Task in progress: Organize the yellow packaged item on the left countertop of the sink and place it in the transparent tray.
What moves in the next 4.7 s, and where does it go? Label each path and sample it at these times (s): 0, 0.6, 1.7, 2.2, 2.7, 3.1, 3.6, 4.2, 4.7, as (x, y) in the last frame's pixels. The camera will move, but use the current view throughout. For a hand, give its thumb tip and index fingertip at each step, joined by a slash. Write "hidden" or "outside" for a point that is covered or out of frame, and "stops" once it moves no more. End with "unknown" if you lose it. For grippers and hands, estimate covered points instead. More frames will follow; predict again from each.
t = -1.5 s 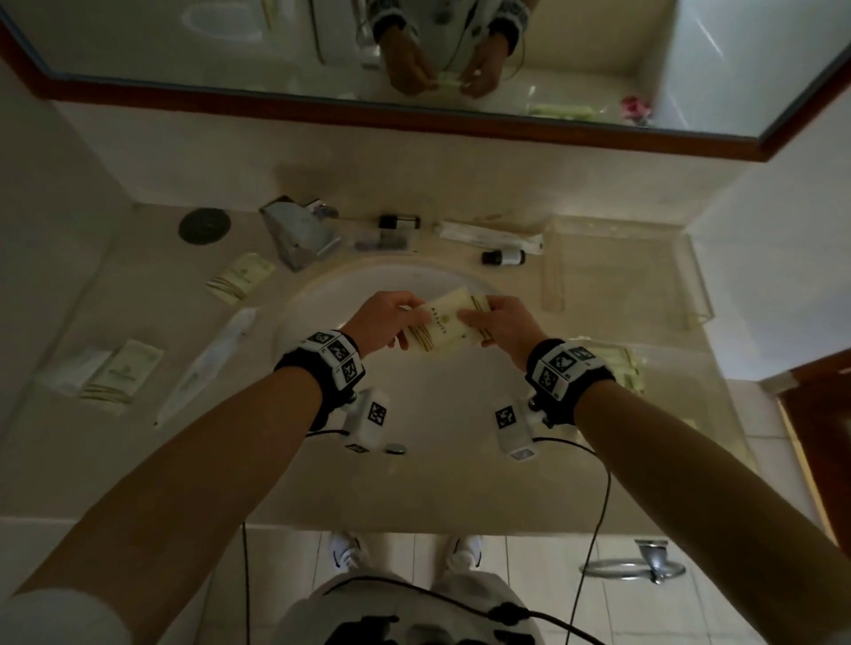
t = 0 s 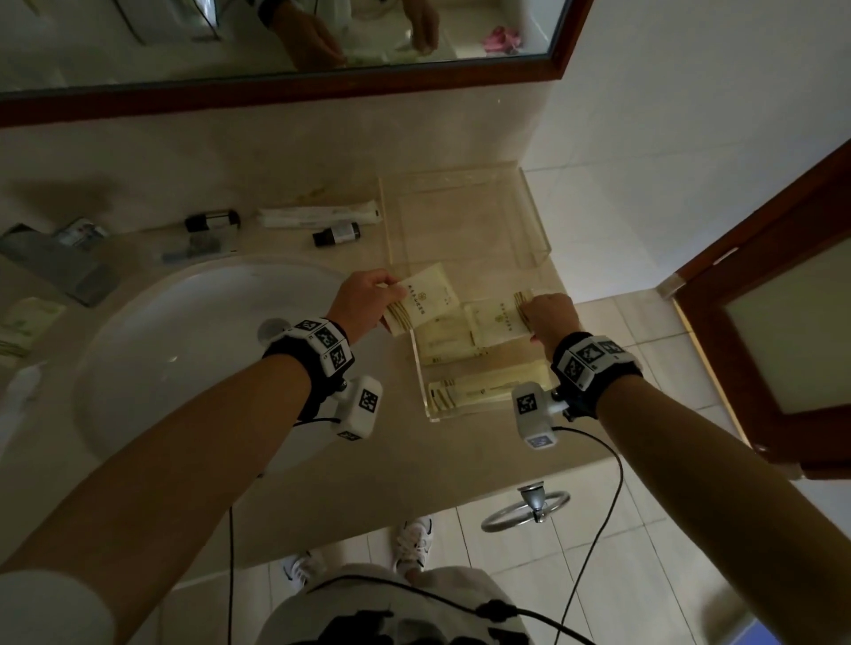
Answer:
yellow striped sachet: (497, 321) (516, 324) (529, 313) (515, 326) stops
yellow striped sachet: (423, 298) (448, 296) (453, 325) stops
left hand: (402, 289)/(404, 291) (433, 286)/(436, 288) (469, 291)/(472, 294) (459, 294)/(463, 296) (447, 289)/(452, 288) (373, 276)/(371, 268) (154, 312)/(155, 310) outside outside
right hand: (529, 308)/(528, 310) (544, 314)/(541, 322) (556, 309)/(550, 316) (537, 321)/(537, 328) (527, 318)/(547, 319) (428, 291)/(445, 274) (216, 310)/(239, 295) (11, 358)/(51, 338) (23, 335)/(64, 325)

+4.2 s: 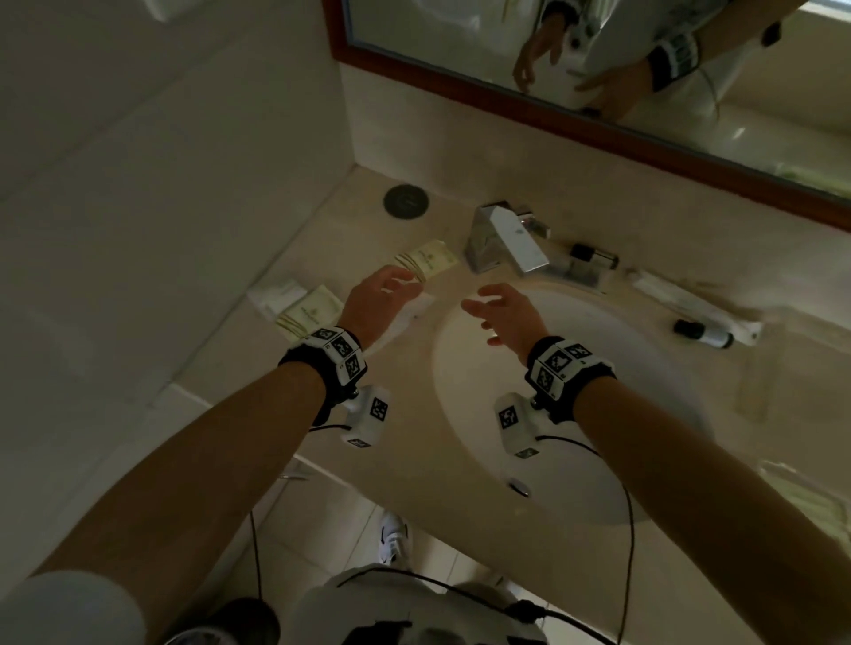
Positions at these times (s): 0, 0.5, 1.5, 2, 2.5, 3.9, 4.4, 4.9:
yellow striped sachet: (428, 259) (428, 259) (432, 258) (409, 286) (404, 307) (481, 335) (590, 367) (673, 435)
yellow striped sachet: (310, 313) hidden hidden hidden (324, 309) (441, 315) (554, 352) (654, 404)
left hand: (418, 284)/(412, 282) (420, 252)/(408, 237) (424, 272)/(417, 272) (388, 298)/(381, 302) (331, 316)/(316, 293) (453, 304)/(457, 299) (570, 358)/(570, 342) (658, 416)/(671, 397)
right hand: (462, 299)/(476, 294) (458, 279)/(470, 283) (452, 274)/(472, 272) (415, 279)/(417, 280) (418, 295)/(419, 299) (495, 323)/(498, 325) (608, 359)/(605, 359) (692, 431)/(689, 425)

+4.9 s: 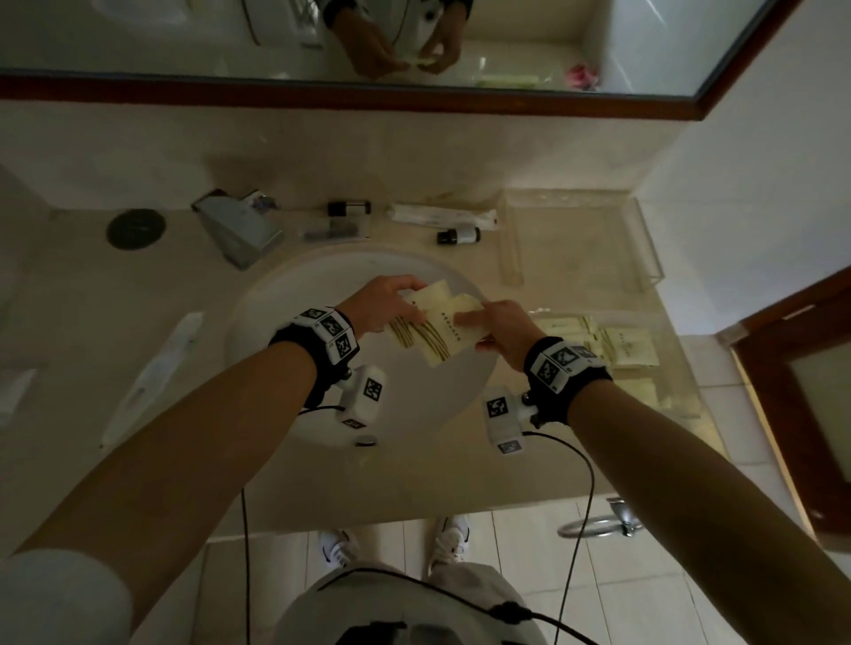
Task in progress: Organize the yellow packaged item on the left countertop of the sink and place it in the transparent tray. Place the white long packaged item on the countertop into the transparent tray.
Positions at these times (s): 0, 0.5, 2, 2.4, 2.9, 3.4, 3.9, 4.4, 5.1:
yellow striped sachet: (449, 328) (542, 335) (567, 338) stops
yellow striped sachet: (418, 311) (510, 312) (576, 302) (626, 327) (632, 338) stops
left hand: (424, 320)/(430, 299) (494, 307)/(502, 308) (553, 300)/(564, 299) (595, 327)/(598, 309) (590, 332)/(593, 321) (593, 321)/(597, 310) (523, 272)/(510, 262) (358, 273)/(348, 270) (184, 337)/(152, 328)
right hand: (454, 317)/(458, 314) (558, 315)/(556, 319) (626, 303)/(616, 312) (648, 324)/(647, 319) (663, 338)/(655, 341) (653, 332)/(663, 341) (566, 284)/(576, 271) (411, 271)/(422, 255) (241, 311)/(257, 293)

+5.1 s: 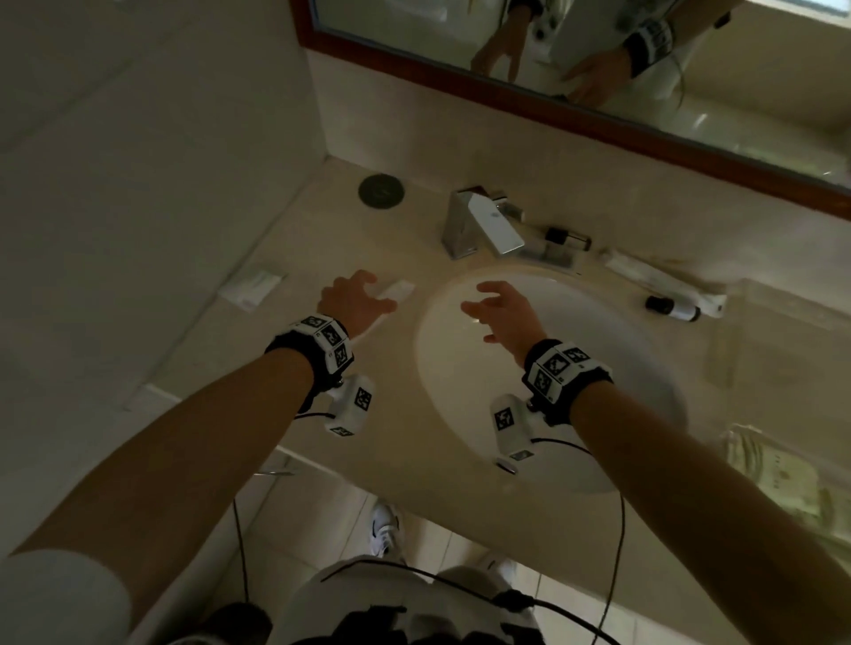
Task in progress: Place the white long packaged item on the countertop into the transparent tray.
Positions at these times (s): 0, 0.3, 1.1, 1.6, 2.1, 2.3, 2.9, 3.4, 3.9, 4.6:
long white packet: (379, 309) (371, 312) (377, 308) (349, 307) (351, 313) (363, 313) (429, 324) (543, 365) (683, 429) (847, 532)
small white packet with pink item: (250, 287) (250, 287) (250, 287) (250, 287) (308, 284) (324, 289) (391, 312) (512, 340) (631, 381) (757, 455)
left hand: (403, 303)/(375, 284) (375, 320)/(352, 304) (383, 309)/(376, 305) (309, 286)/(288, 265) (306, 301)/(294, 275) (329, 309)/(313, 277) (390, 303)/(375, 306) (504, 347)/(506, 344) (618, 385)/(619, 381) (750, 442)/(762, 450)
right hand: (462, 302)/(475, 290) (452, 299)/(465, 290) (403, 279)/(404, 290) (375, 272)/(377, 282) (382, 275)/(383, 285) (395, 276)/(395, 286) (463, 297)/(463, 304) (584, 342)/(579, 352) (742, 415)/(729, 422) outside

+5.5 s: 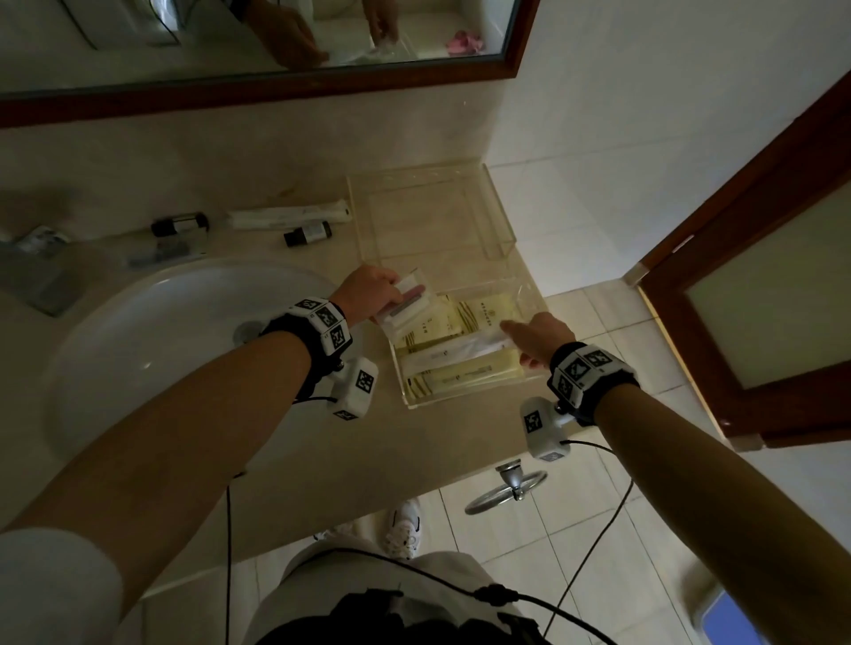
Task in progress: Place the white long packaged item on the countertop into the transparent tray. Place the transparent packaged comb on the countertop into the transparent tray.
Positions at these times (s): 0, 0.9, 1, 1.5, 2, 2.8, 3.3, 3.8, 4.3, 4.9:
long white packet: (459, 350) (440, 349) stops
small white packet with pink item: (404, 302) (448, 343) (450, 347) (431, 368) stops
left hand: (398, 296)/(402, 296) (448, 330)/(452, 321) (441, 328)/(443, 324) (407, 306)/(409, 306) (401, 286)/(398, 281) (239, 251)/(229, 242) (155, 258)/(144, 254) (147, 280)/(127, 274) (148, 294)/(124, 287) (141, 296)/(131, 302)
right hand: (503, 321)/(517, 343) (477, 333)/(471, 334) (475, 340)/(470, 340) (459, 357)/(458, 362) (462, 342)/(474, 354) (319, 258)/(337, 240) (226, 248)/(251, 232) (190, 254)/(217, 246) (179, 248)/(210, 246) (192, 255)/(191, 260)

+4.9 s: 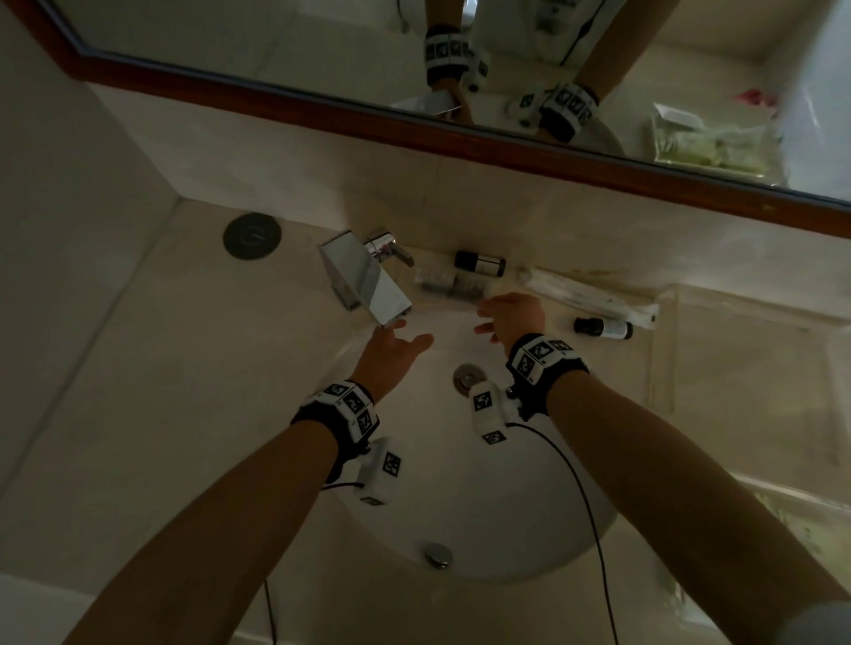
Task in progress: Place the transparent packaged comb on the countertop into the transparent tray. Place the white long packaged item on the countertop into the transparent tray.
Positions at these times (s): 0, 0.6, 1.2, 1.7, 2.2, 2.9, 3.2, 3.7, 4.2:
comb in transparent wrapper: (452, 285) (501, 317) (596, 387) (713, 460) (800, 540) (806, 606) (800, 614) (799, 623) (799, 623)
left hand: (431, 332)/(409, 322) (475, 336)/(437, 292) (569, 392)/(568, 379) (689, 457)/(688, 444) (775, 528)/(775, 511) (788, 576)/(785, 567) (783, 581)/(777, 579) (824, 564)/(807, 544) (757, 434)/(728, 400)
right hand: (486, 305)/(482, 309) (559, 331)/(550, 328) (654, 388)/(657, 382) (775, 466)/(778, 477) outside outside outside outside (804, 460)/(806, 430)

